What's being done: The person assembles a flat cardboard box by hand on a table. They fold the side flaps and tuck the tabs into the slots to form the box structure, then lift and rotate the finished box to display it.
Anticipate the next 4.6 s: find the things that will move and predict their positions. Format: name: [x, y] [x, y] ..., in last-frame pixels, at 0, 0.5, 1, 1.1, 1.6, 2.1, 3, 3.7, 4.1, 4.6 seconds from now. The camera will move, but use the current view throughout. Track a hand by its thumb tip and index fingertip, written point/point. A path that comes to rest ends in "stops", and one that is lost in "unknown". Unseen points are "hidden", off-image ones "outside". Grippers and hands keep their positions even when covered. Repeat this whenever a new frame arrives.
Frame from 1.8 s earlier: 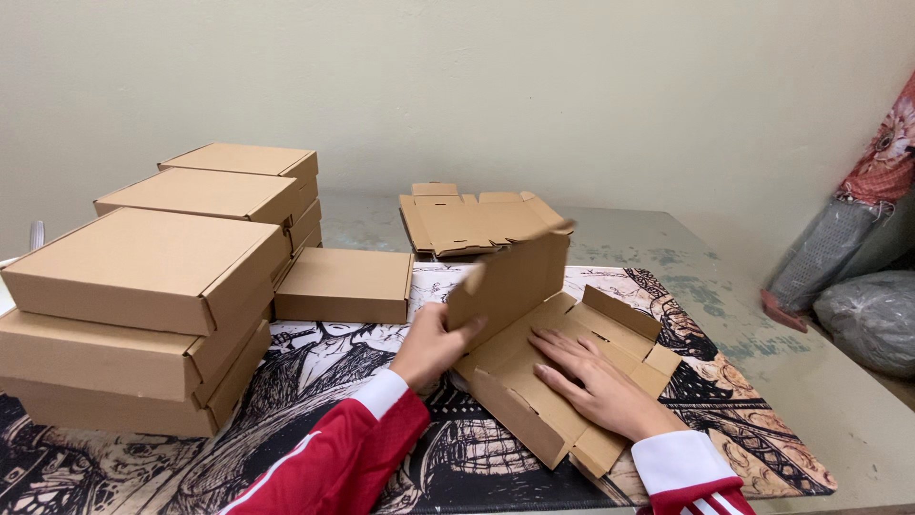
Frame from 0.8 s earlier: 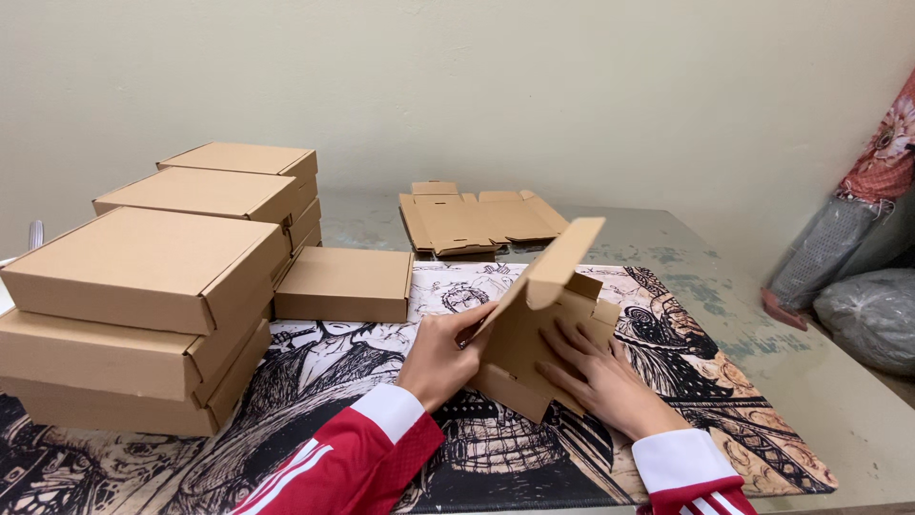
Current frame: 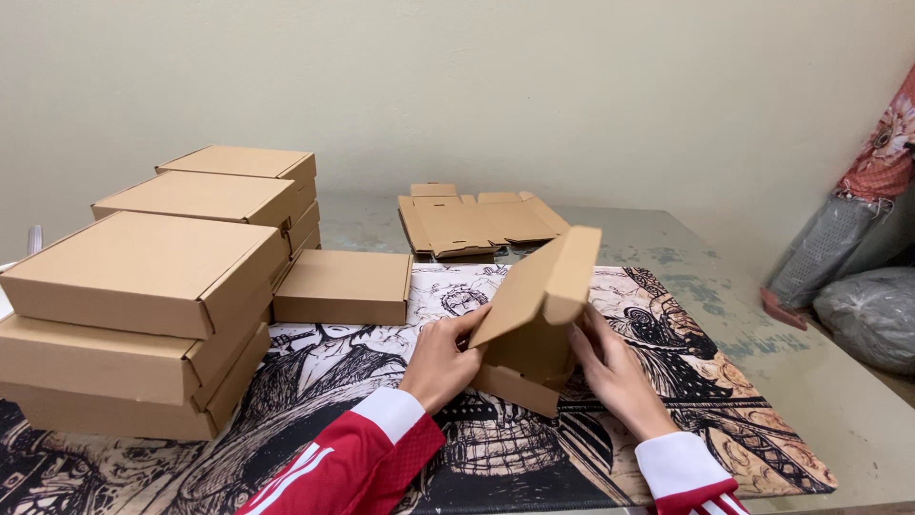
brown cardboard mailer box: [535, 320] [543, 329] [535, 329] [535, 329] [518, 305] [509, 283] [523, 247] [553, 232] [598, 236] [554, 252]
left hand: [470, 347]/[493, 302] [498, 372]/[499, 309] [500, 369]/[495, 308] [502, 364]/[495, 307] [480, 295]/[482, 283] [470, 298]/[476, 295] [493, 322]/[480, 298] [520, 313]/[508, 295] [533, 308]/[530, 305] [524, 307]/[510, 324]
right hand: [573, 328]/[579, 297] [622, 308]/[588, 307] [586, 328]/[560, 327] [585, 325]/[558, 326] [572, 344]/[574, 302] [582, 327]/[595, 283] [583, 329]/[611, 264] [596, 314]/[621, 272] [583, 328]/[595, 308] [540, 341]/[564, 322]

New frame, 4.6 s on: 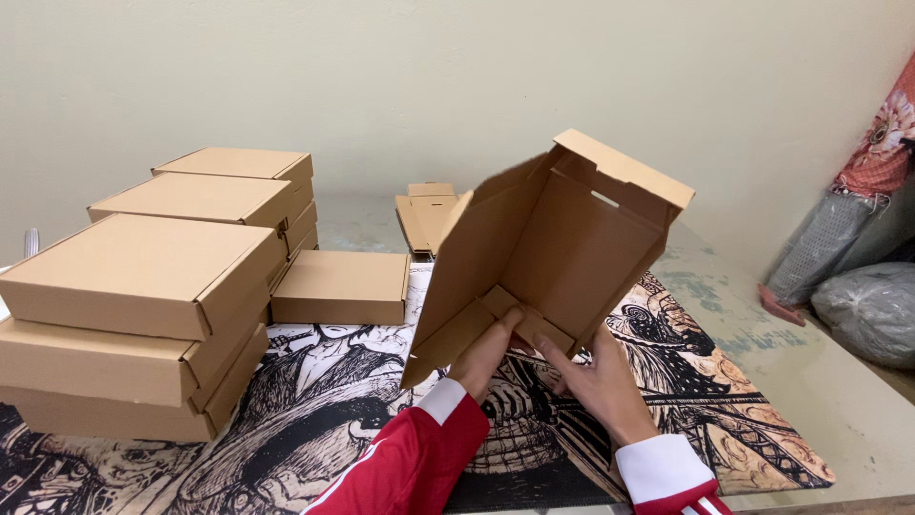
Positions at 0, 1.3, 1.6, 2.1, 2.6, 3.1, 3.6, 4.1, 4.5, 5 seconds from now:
brown cardboard mailer box: [550, 250] [496, 232] [518, 239] [555, 230] [570, 234] [565, 236] [543, 253] [588, 233] [554, 251] [563, 245]
left hand: [521, 305]/[507, 323] [510, 314]/[505, 315] [511, 321]/[513, 323] [513, 301]/[513, 302] [517, 292]/[512, 288] [517, 303]/[512, 294] [519, 323]/[526, 332] [519, 283]/[511, 281] [483, 266]/[484, 281] [490, 286]/[490, 295]
right hand: [538, 339]/[561, 320] [543, 337]/[540, 314] [538, 357]/[542, 329] [549, 345]/[549, 334] [551, 336]/[540, 328] [544, 341]/[549, 337] [527, 355]/[539, 347] [544, 338]/[547, 329] [624, 313]/[610, 300] [671, 287]/[620, 288]

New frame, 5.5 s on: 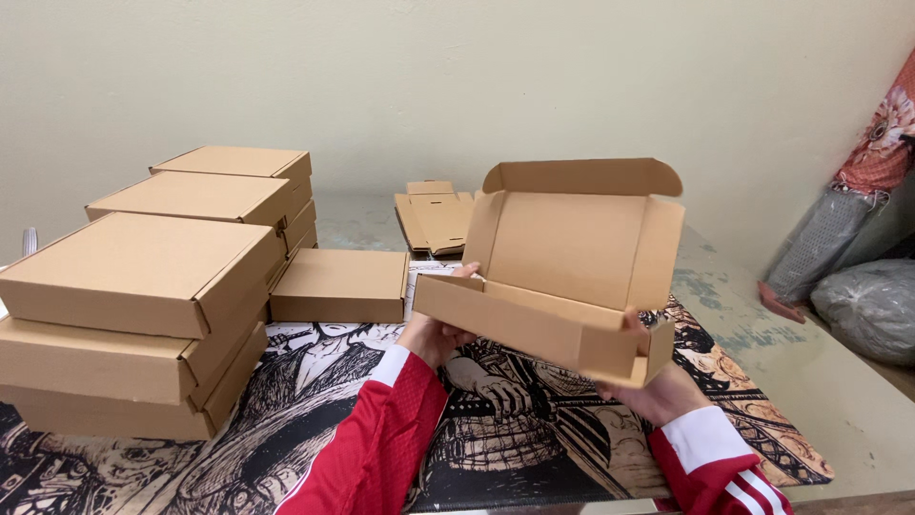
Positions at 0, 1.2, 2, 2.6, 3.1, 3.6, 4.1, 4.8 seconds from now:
brown cardboard mailer box: [558, 279] [584, 259] [552, 267] [619, 259] [652, 281] [659, 303] [630, 287] [638, 308]
left hand: [471, 271]/[475, 283] [541, 306]/[512, 279] [543, 332]/[539, 323] [576, 373]/[566, 340] [577, 372]/[578, 345] stops
right hand: [634, 314]/[601, 315] [606, 294]/[604, 288] [596, 319]/[601, 285] [585, 318]/[596, 319] [589, 325]/[584, 324] [590, 324]/[582, 321] [592, 324]/[574, 323] [582, 325]/[568, 321]

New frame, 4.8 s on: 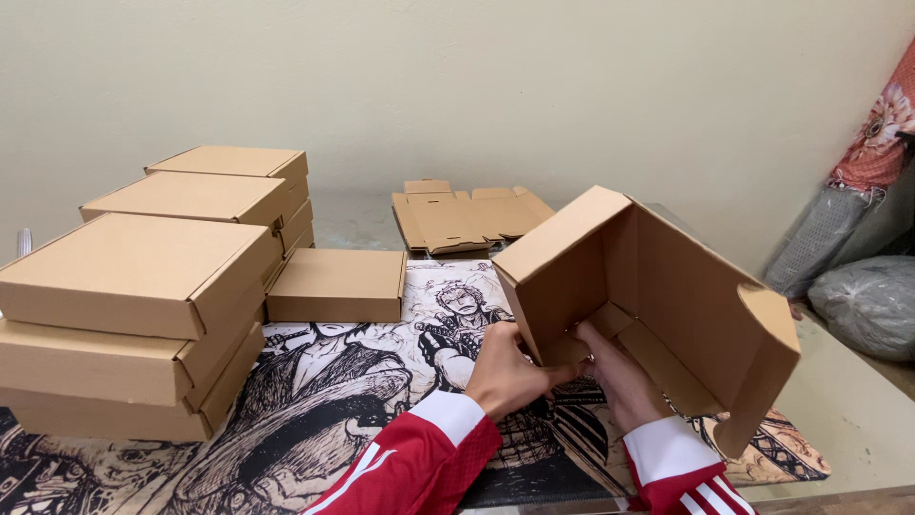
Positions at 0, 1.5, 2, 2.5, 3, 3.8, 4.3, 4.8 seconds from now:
brown cardboard mailer box: [636, 305] [543, 252] [524, 260] [535, 267] [534, 272] [524, 289] [521, 288] [519, 295]
left hand: [580, 369]/[572, 340] [474, 299]/[450, 250] [444, 267]/[440, 261] [458, 275]/[460, 285] [468, 281]/[455, 271] [476, 293]/[451, 242] [469, 287]/[429, 238] [462, 285]/[439, 237]
right hand: [580, 322]/[566, 319] [613, 298]/[590, 290] [612, 295]/[578, 280] [600, 300]/[599, 276] [601, 297]/[605, 281] [594, 300]/[599, 286] [585, 310]/[596, 282] [573, 321]/[614, 258]

